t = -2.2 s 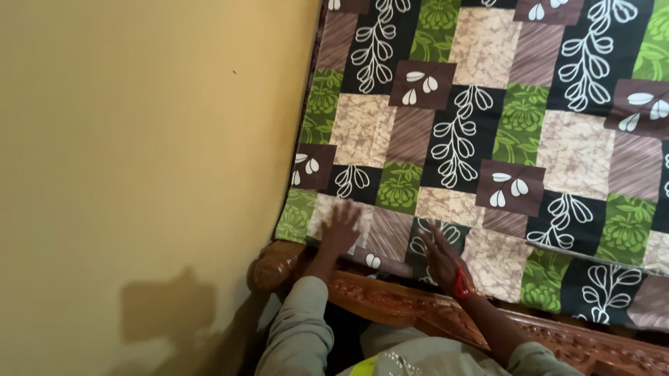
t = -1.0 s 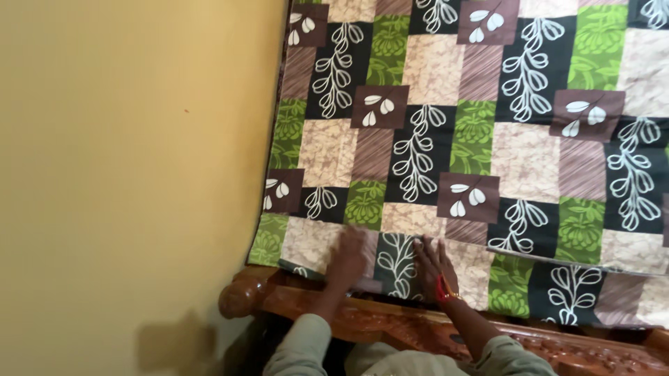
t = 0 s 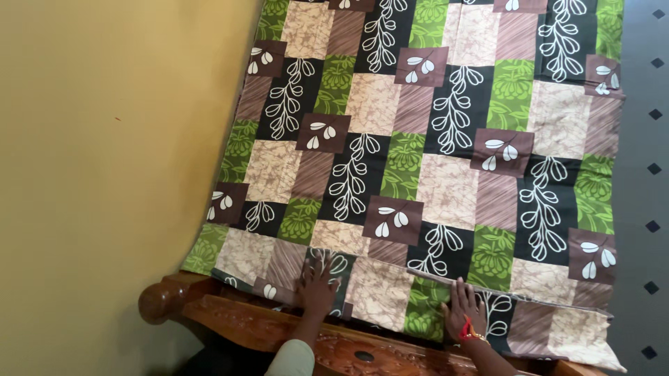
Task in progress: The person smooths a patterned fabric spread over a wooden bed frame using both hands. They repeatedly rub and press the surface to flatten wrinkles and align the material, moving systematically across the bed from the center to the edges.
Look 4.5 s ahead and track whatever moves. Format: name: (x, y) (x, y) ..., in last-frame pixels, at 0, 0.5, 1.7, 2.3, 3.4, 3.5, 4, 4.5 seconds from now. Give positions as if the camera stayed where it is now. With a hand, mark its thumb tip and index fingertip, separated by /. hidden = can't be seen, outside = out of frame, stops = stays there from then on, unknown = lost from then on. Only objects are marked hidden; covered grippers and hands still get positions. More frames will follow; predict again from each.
green, brown and black patterned bedsheet: (423, 157) (428, 160) (444, 148) (447, 154) (449, 149) (449, 150) (480, 140) (491, 144)
left hand: (339, 281)/(330, 258) (359, 288)/(353, 261) (380, 280)/(364, 253) (395, 285)/(382, 261) (520, 290)/(494, 262) (545, 298)/(511, 265) (622, 303)/(589, 273) (576, 279)/(543, 261)
right hand: (441, 303)/(453, 277) (439, 303)/(439, 276) (536, 308)/(534, 277) (581, 319)/(585, 286) (581, 317)/(561, 287) (606, 313)/(579, 284) (630, 296)/(598, 278) (643, 290)/(618, 265)

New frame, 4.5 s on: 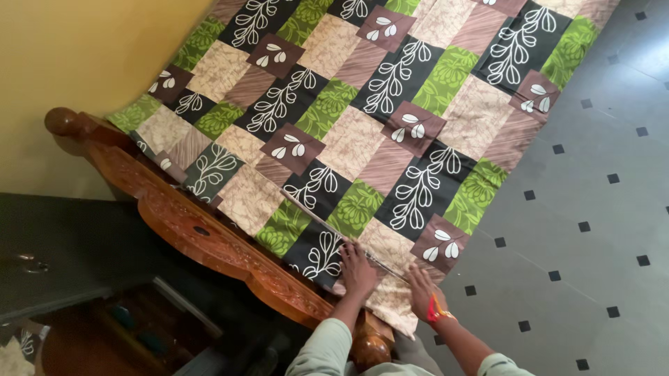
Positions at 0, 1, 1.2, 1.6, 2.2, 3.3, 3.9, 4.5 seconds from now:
green, brown and black patterned bedsheet: (355, 120) (386, 101) (395, 107) (409, 115) (422, 109) (470, 88) (482, 81) (488, 67)
left hand: (374, 265)/(356, 240) (408, 248)/(380, 235) (463, 264)/(443, 246) (445, 262)/(419, 249) (496, 284)/(478, 257) (468, 237)/(439, 243) (534, 180)/(502, 183) (589, 138)/(564, 125)
right hand: (412, 292)/(406, 265) (457, 233)/(450, 211) (468, 222)/(466, 198) (484, 233)/(466, 216) (497, 236)/(469, 232) (532, 175)/(513, 161) (563, 133)/(548, 115) (578, 96)/(562, 80)

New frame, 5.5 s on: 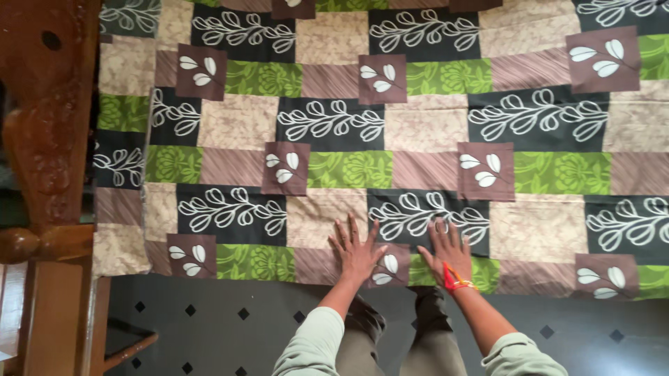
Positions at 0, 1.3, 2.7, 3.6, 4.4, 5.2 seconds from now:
green, brown and black patterned bedsheet: (376, 125) (394, 152) (383, 191) (419, 267) (409, 254) (415, 228)
left hand: (386, 247)/(376, 218) (384, 209)/(360, 196) (482, 286)/(467, 259) outside outside/(620, 357) (589, 343)/(583, 310)
right hand: (421, 249)/(433, 222) (467, 214)/(470, 188) (518, 284)/(525, 255) outside outside outside

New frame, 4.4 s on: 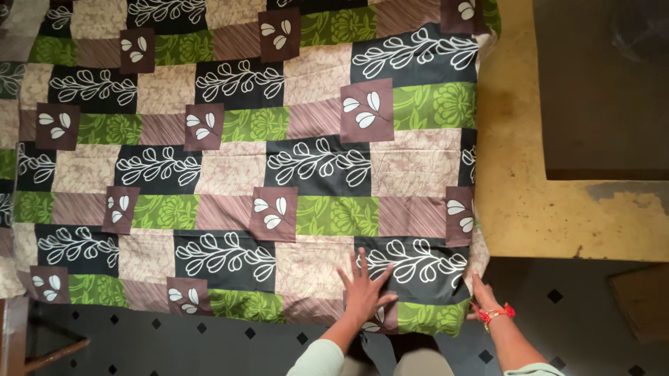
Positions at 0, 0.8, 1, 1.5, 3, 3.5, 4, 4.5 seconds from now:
green, brown and black patterned bedsheet: (246, 151) (257, 131) (283, 122) (301, 128) (272, 101) (265, 91) (264, 98) (273, 101)
left hand: (397, 297)/(391, 263) (374, 250)/(371, 220) (360, 234)/(346, 207) (381, 244)/(375, 215) (345, 211)/(334, 190) (357, 203)/(340, 172) (246, 167)/(229, 155) (344, 221)/(345, 198)
right hand: (472, 267)/(469, 285) (491, 273)/(485, 277) (497, 274)/(497, 281) (523, 279)/(512, 283) (361, 208)/(363, 185) (404, 196)/(405, 179) (396, 188)/(411, 173) (334, 191)/(337, 172)

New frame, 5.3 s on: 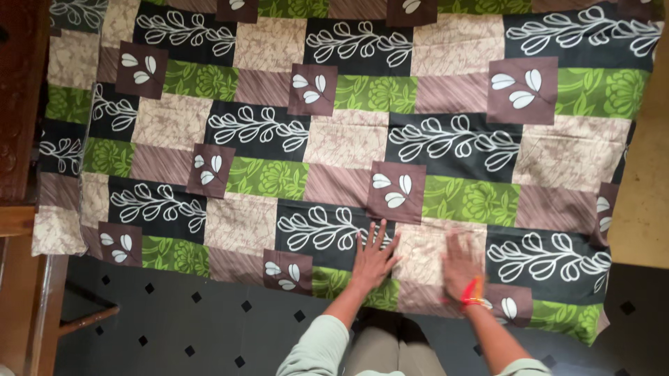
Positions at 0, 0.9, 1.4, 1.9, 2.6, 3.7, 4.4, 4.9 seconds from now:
green, brown and black patterned bedsheet: (345, 136) (357, 132) (360, 128) (353, 111) (349, 109) (342, 113) (342, 119) (335, 116)
left hand: (401, 258)/(398, 231) (344, 238)/(327, 219) (354, 238)/(347, 216) (351, 209)/(346, 187) (342, 194)/(337, 172) (282, 206)/(271, 185) (258, 207)/(248, 191) (304, 224)/(308, 201)
right hand: (443, 255)/(448, 231) (474, 260)/(492, 240) (444, 245)/(450, 220) (386, 204)/(393, 182) (374, 192)/(387, 172) (395, 221)/(415, 200) (399, 246)/(415, 228) (316, 219)/(320, 197)

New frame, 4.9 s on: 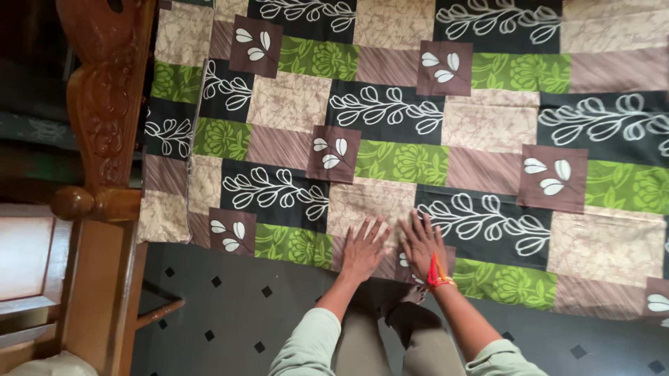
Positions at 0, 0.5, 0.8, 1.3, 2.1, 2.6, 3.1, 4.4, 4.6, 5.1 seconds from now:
green, brown and black patterned bedsheet: (413, 131) (398, 117) (384, 109) (382, 106) (373, 106) (366, 109) (356, 112) (368, 124) (373, 124) (383, 129)
left hand: (388, 248)/(389, 223) (290, 198)/(276, 179) (296, 186)/(293, 165) (261, 165)/(244, 147) (260, 170)/(240, 153) (262, 179)/(244, 157) (249, 188)/(231, 167) (250, 226)/(250, 225) (254, 231)/(253, 230) (230, 234)/(237, 231)
right hand: (404, 241)/(405, 218) (448, 214)/(469, 196) (365, 192)/(370, 169) (413, 190)/(438, 170) (420, 194)/(447, 174) (377, 192)/(395, 167) (386, 196)/(408, 174) (436, 253)/(434, 253) (440, 255)/(438, 253) (492, 263)/(481, 257)

